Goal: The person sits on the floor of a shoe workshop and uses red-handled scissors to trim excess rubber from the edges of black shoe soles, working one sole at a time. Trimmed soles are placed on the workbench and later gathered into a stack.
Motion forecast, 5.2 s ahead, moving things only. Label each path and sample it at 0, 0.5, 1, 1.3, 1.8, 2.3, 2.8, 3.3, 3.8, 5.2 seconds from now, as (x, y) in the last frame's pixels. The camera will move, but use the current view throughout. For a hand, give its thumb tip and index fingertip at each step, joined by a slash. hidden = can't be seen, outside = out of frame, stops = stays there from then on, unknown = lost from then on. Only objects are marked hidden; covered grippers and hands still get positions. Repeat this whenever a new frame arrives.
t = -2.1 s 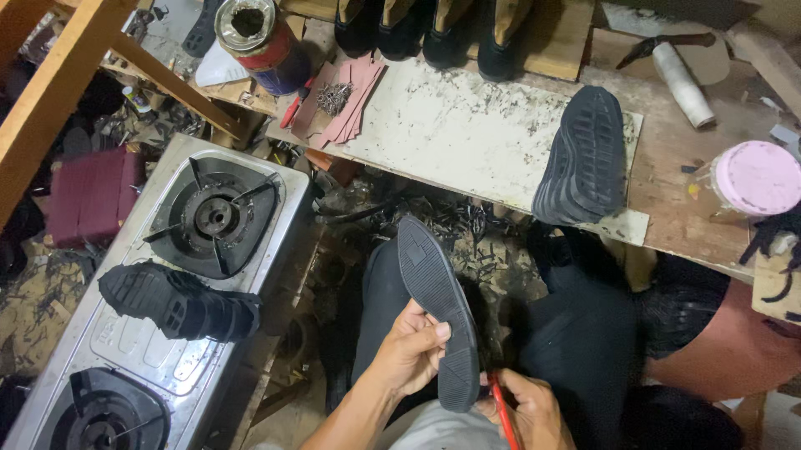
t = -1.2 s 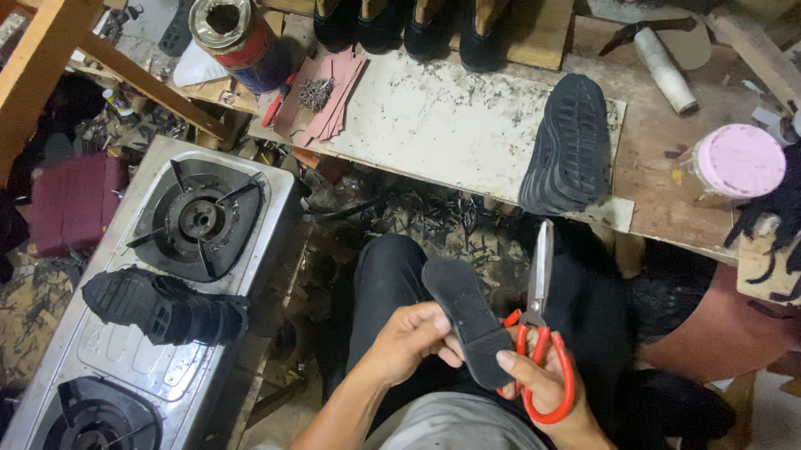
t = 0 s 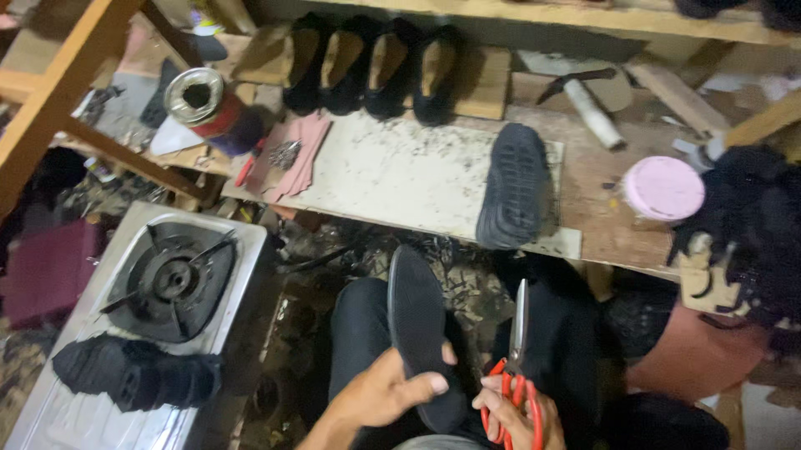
red-handled scissors: (514, 369) (537, 393) (546, 400) (527, 398) (508, 400) (537, 382) (558, 220) (568, 211) (554, 233) (554, 233)
single black shoe sole: (423, 335) (464, 175) (510, 184) (514, 188) hidden hidden hidden hidden hidden hidden
stack of black shoe soles: (514, 186) (514, 186) (514, 186) (514, 186) (522, 194) (493, 192) (455, 181) (452, 185) (483, 281) outside
left hand: (442, 381)/(447, 354) (444, 189)/(449, 157) (517, 190)/(497, 156) (527, 188)/(507, 148) (542, 185)/(510, 192) (502, 190)/(472, 167) (463, 207)/(440, 168) (462, 208)/(444, 160) (489, 303)/(484, 267) outside
right hand: (483, 407)/(479, 391) (500, 404)/(498, 390) (500, 404)/(499, 393) (488, 395)/(498, 387) (475, 397)/(488, 395) (508, 392)/(521, 388) (556, 236)/(576, 223) (546, 256)/(562, 238) (495, 326)/(531, 272) outside

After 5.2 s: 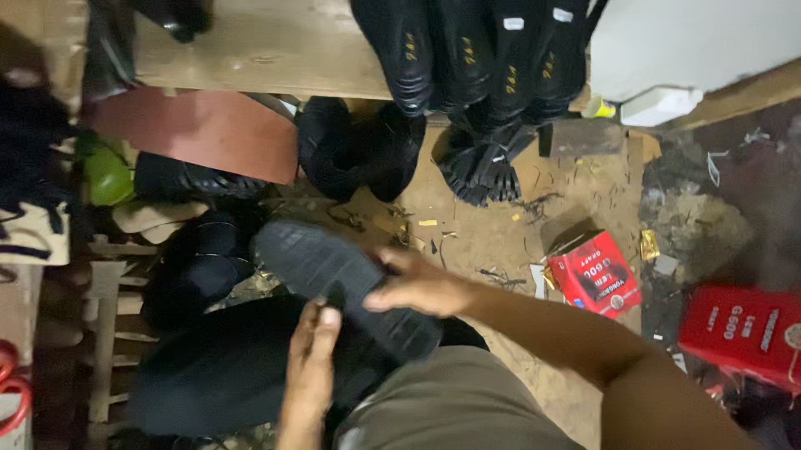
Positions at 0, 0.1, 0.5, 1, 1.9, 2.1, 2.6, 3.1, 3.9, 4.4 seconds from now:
stack of black shoe soles: (348, 288) (397, 259) (504, 272) (508, 237) (492, 234) stops
left hand: (326, 313)/(324, 287) (335, 314)/(319, 291) (342, 315)/(329, 293) (360, 299)/(341, 284) (362, 299)/(343, 285) (364, 300)/(346, 284) (365, 299)/(347, 286) (368, 299)/(348, 286) (361, 306)/(346, 292) (358, 306)/(344, 291)
right hand: (368, 304)/(357, 261) (410, 268)/(397, 240) (493, 255)/(493, 262) (503, 226)/(504, 238) (490, 229)/(485, 231) (486, 231)/(490, 233) (478, 245)/(500, 216) (475, 246)/(506, 216) (440, 274)/(439, 249) (474, 152)/(495, 138)

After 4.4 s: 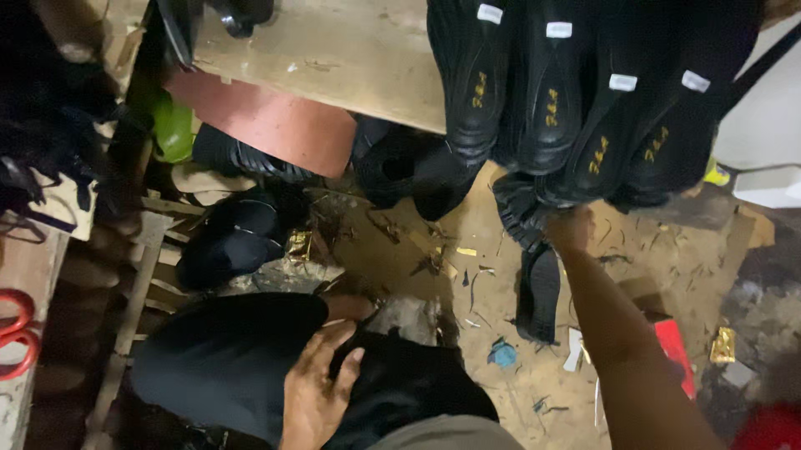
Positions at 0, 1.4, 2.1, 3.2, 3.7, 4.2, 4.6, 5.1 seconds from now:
tied bundle of black soles: hidden hidden hidden hidden hidden (510, 163) (512, 181) (335, 318)
left hand: (356, 349)/(346, 327) (375, 342)/(361, 321) (377, 341)/(362, 320) (386, 341)/(372, 316) (386, 342)/(373, 317) (397, 336)/(383, 311) (395, 315)/(381, 291) (362, 361)/(331, 326)
right hand: (539, 202)/(568, 191) (539, 162)/(585, 157) (540, 165)/(594, 161) (537, 165)/(602, 159) (490, 178)/(554, 166) (476, 170)/(569, 149) (499, 193)/(564, 158) (391, 365)/(398, 253)

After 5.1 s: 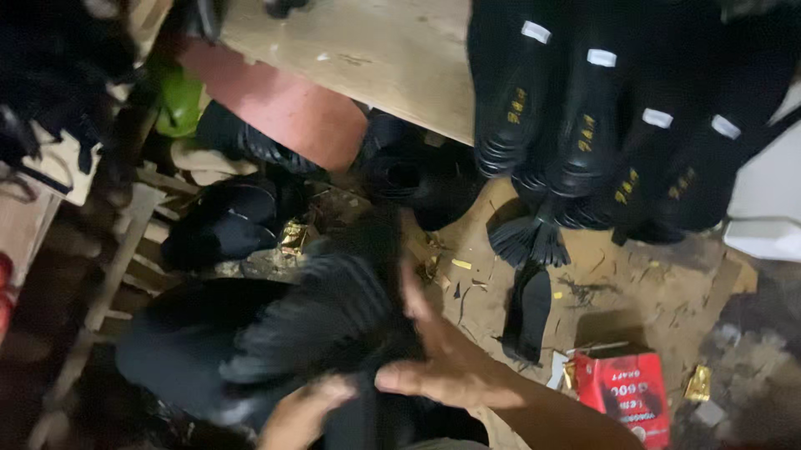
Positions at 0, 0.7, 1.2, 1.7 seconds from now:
tied bundle of black soles: (328, 319) (247, 374) (259, 391) (264, 418)
tied bundle of black soles: (529, 231) (529, 231) (526, 234) (506, 211)
left hand: (349, 365)/(319, 326) (286, 343)/(241, 367) (276, 370)/(235, 403) (274, 380)/(239, 414)
right hand: (387, 374)/(402, 260) (524, 196)/(542, 182) (520, 206)/(553, 179) (511, 239)/(504, 168)

